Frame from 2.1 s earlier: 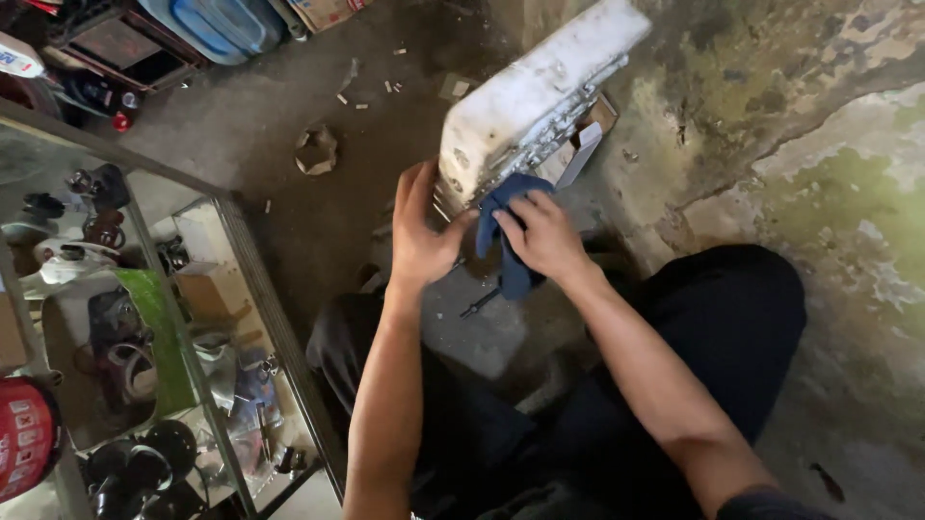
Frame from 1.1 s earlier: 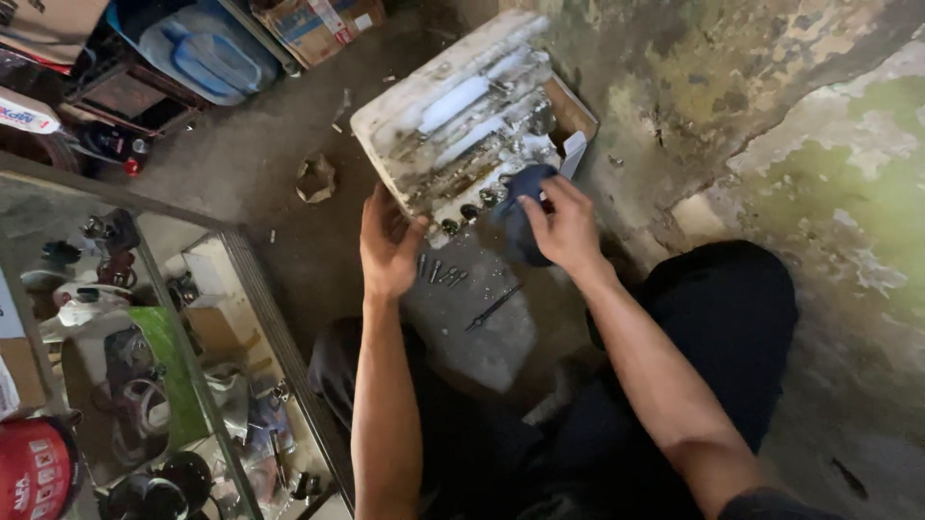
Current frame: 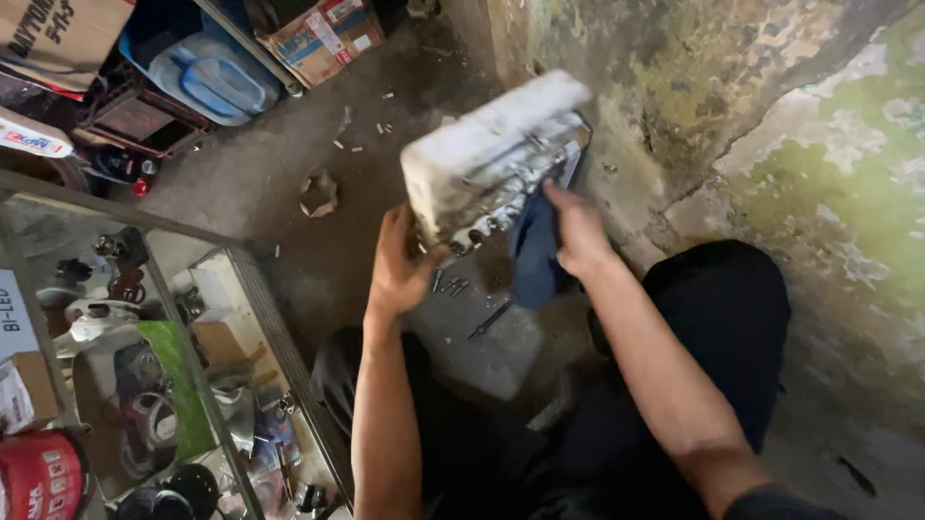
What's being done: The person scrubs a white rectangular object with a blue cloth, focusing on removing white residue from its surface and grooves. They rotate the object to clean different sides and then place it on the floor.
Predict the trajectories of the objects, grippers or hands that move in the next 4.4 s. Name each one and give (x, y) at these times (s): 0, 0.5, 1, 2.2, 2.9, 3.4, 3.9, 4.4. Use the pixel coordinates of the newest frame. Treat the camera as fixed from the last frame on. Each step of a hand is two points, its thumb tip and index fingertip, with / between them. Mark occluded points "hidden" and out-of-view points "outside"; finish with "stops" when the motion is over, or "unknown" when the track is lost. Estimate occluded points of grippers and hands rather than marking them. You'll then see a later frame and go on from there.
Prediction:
white grooved foam tray: (494, 159) (530, 164) (456, 143) (438, 149) (434, 181) (433, 191) (434, 160) (426, 151)
blue cloth: (536, 248) (527, 242) (530, 238) (566, 213) (563, 243) (536, 215) (541, 244) (567, 212)
left hand: (437, 246)/(411, 201) (456, 255)/(433, 206) (417, 237)/(394, 195) (377, 236)/(348, 197) (362, 236)/(331, 200) (345, 234)/(326, 212) (350, 226)/(325, 205) (343, 225)/(328, 204)
right hand: (547, 189)/(545, 192) (569, 174)/(534, 173) (559, 178)/(536, 190) (590, 176)/(559, 170) (560, 229)/(542, 218) (551, 228)/(540, 221) (567, 213)/(560, 206) (581, 217)/(581, 211)

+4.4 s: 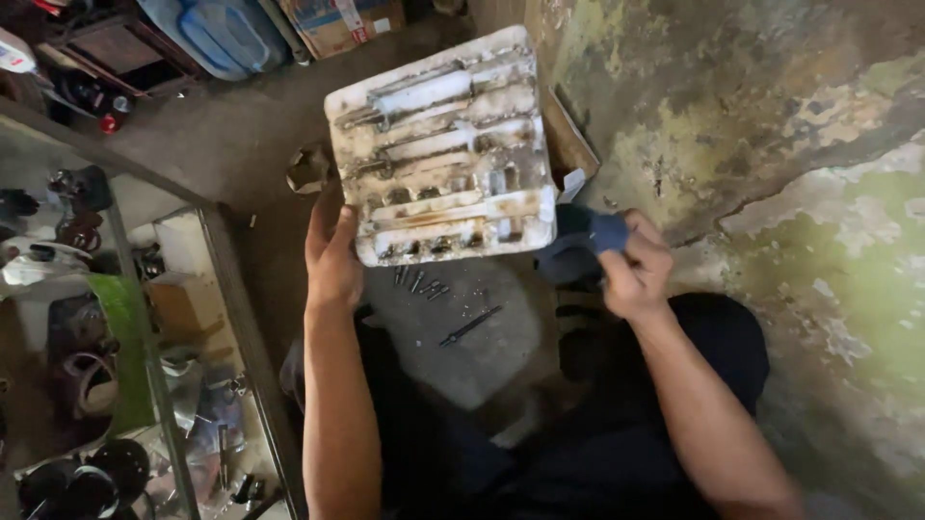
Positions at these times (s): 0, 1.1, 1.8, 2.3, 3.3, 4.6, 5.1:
white grooved foam tray: (445, 152) (468, 159) (512, 172) (490, 148) (510, 178) (543, 167) (546, 191)
blue cloth: (581, 241) (602, 220) (553, 232) (552, 226) (518, 235) (527, 273) (509, 259)
left hand: (346, 212)/(332, 186) (394, 215)/(358, 186) (453, 237)/(378, 191) (433, 231)/(365, 185) (448, 239)/(390, 193) (481, 238)/(422, 189) (485, 247)/(424, 195)
right hand: (595, 248)/(595, 243) (611, 215)/(613, 197) (557, 226)/(579, 194) (552, 228)/(571, 196) (524, 255)/(530, 219) (530, 261)/(541, 228) (522, 280)/(518, 247)

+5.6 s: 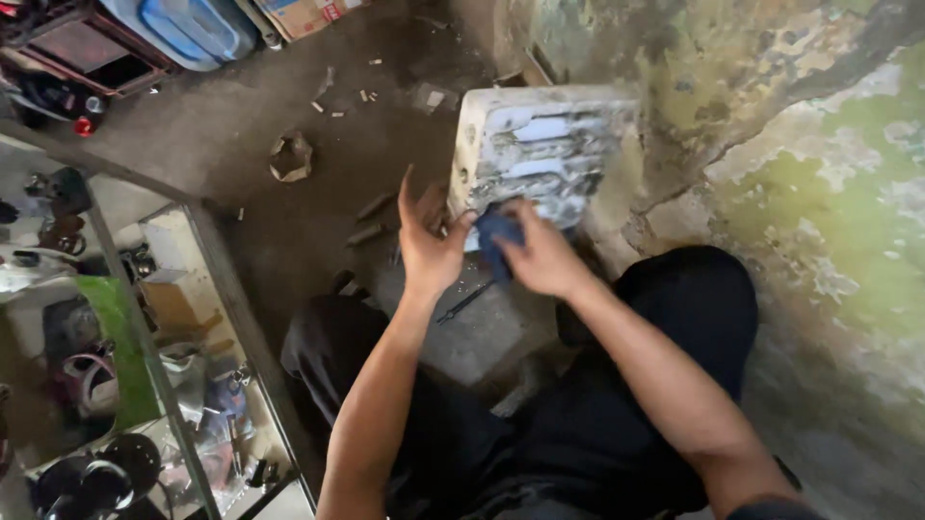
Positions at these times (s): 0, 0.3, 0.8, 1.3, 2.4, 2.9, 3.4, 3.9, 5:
white grooved foam tray: (535, 156) (509, 126) (493, 118) (471, 110) (546, 133) (536, 180) (537, 159) (524, 141) (488, 121)
blue cloth: (497, 238) (517, 247) (540, 216) (531, 238) (525, 226) (487, 293) (498, 267) (530, 260) (575, 220)
left hand: (469, 213)/(406, 165) (452, 207)/(386, 164) (432, 202)/(363, 163) (412, 198)/(337, 158) (475, 215)/(406, 158) (480, 221)/(414, 156) (465, 218)/(394, 157) (437, 210)/(358, 157) (411, 183)/(337, 140)
right hand: (502, 241)/(504, 212) (546, 210)/(530, 185) (575, 191)/(539, 179) (548, 216)/(544, 204) (520, 245)/(532, 239) (488, 286)/(480, 274) (499, 279)/(496, 252) (556, 260)/(574, 196) (645, 221)/(607, 172)

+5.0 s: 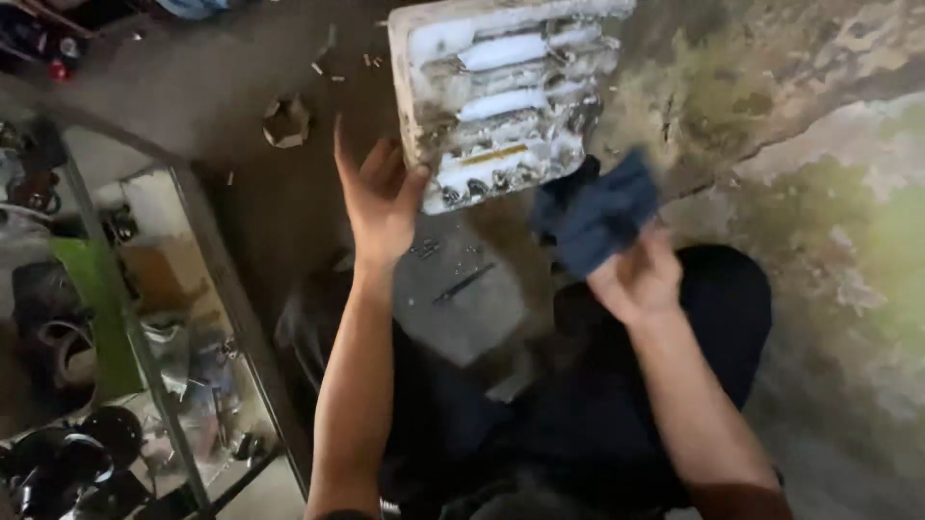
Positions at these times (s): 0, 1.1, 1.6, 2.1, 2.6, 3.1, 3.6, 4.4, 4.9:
white grooved foam tray: (506, 94) (441, 75) (460, 66) (422, 72) (424, 84) (517, 112) (444, 120) (464, 143) (480, 158)
blue cloth: (596, 211) (576, 212) (494, 180) (501, 176) (520, 198) (448, 266) (487, 215) (554, 58) (575, 11)
left hand: (417, 158)/(337, 105) (363, 160)/(280, 122) (429, 173)/(376, 127) (415, 181)/(354, 144) (363, 156)/(341, 139) (404, 168)/(373, 129) (415, 172)/(443, 158) (429, 201)/(455, 173) (427, 164)/(448, 160)
right hand: (672, 217)/(634, 160) (587, 233)/(591, 211) (436, 212)/(436, 187) (444, 211)/(451, 208) (522, 220)/(512, 213) (561, 191)/(518, 160) (473, 242)/(464, 218) (523, 110)/(521, 72) (588, 34)/outside

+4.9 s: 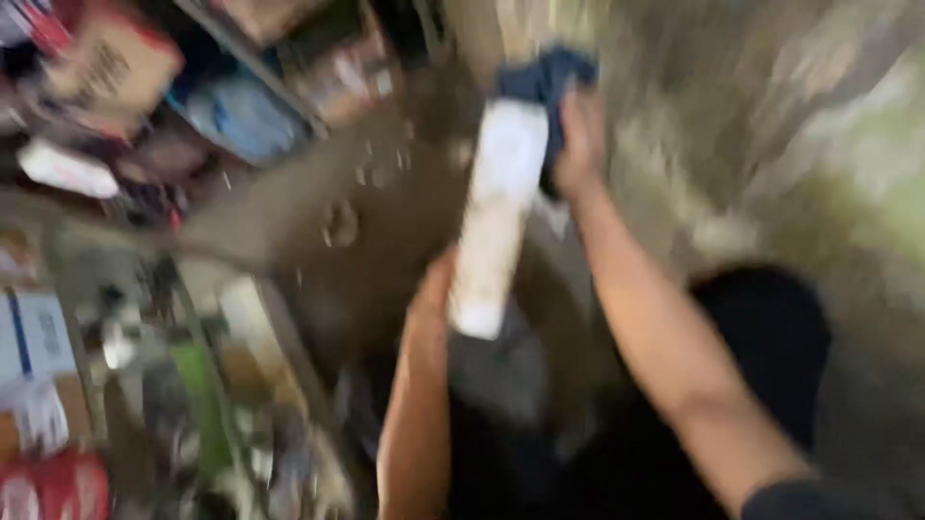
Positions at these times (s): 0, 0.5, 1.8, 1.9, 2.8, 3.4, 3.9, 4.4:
white grooved foam tray: (499, 217) (469, 225) (516, 176) (517, 179) (488, 210) (398, 176) (430, 175) (450, 177)
blue cloth: (549, 87) (540, 178) (604, 133) (614, 134) (569, 113) (534, 266) (488, 267) (572, 184)
left hand: (456, 231)/(475, 225) (446, 234)/(488, 228) (375, 228)/(385, 214) (366, 231)/(377, 216) (454, 219)/(427, 214) (368, 224)/(351, 222) (404, 229)/(368, 223) (423, 233)/(384, 225)
right hand: (564, 101)/(557, 74) (564, 126)/(524, 128) (570, 159)/(600, 132) (572, 155)/(616, 131) (552, 131)/(549, 140) (549, 242)/(544, 236) (520, 221)/(477, 212) (553, 194)/(509, 175)

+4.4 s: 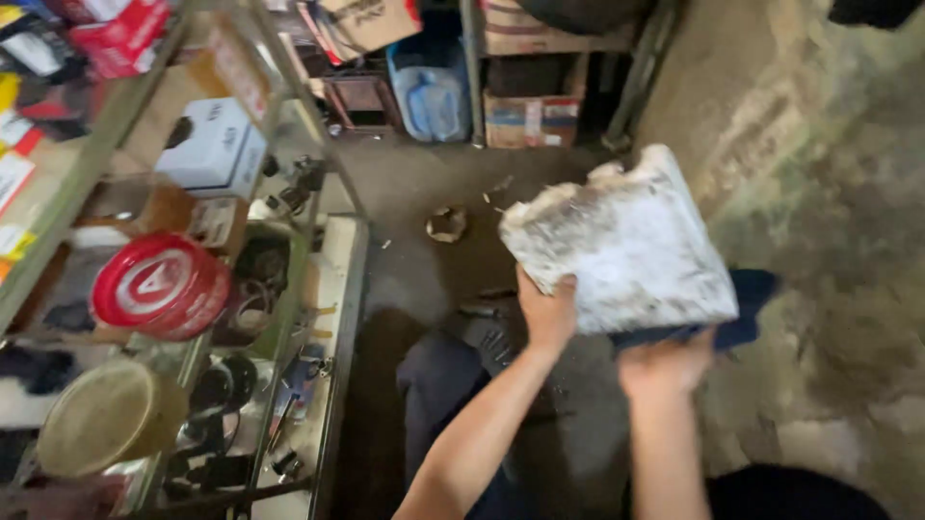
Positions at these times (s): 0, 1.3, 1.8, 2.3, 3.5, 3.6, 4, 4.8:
white grooved foam tray: (622, 248) (647, 270) (646, 285) (633, 318) (613, 326) (605, 311) (613, 333) (597, 351)
blue cloth: (730, 315) (716, 369) (779, 323) (731, 339) (721, 351) (700, 361) (711, 334) (692, 294)
left hand: (565, 276)/(536, 251) (610, 318)/(588, 299) (597, 316)/(591, 303) (581, 330)/(579, 317) (541, 303)/(530, 296) (539, 307)/(536, 304) (557, 317)/(557, 316) (551, 327)/(548, 321)
right hand: (707, 313)/(674, 276) (690, 339)/(659, 322) (822, 335)/(774, 317) (739, 336)/(695, 345) (724, 330)/(709, 339) (709, 336)/(700, 331) (706, 329)/(669, 354) (713, 307)/(684, 314)

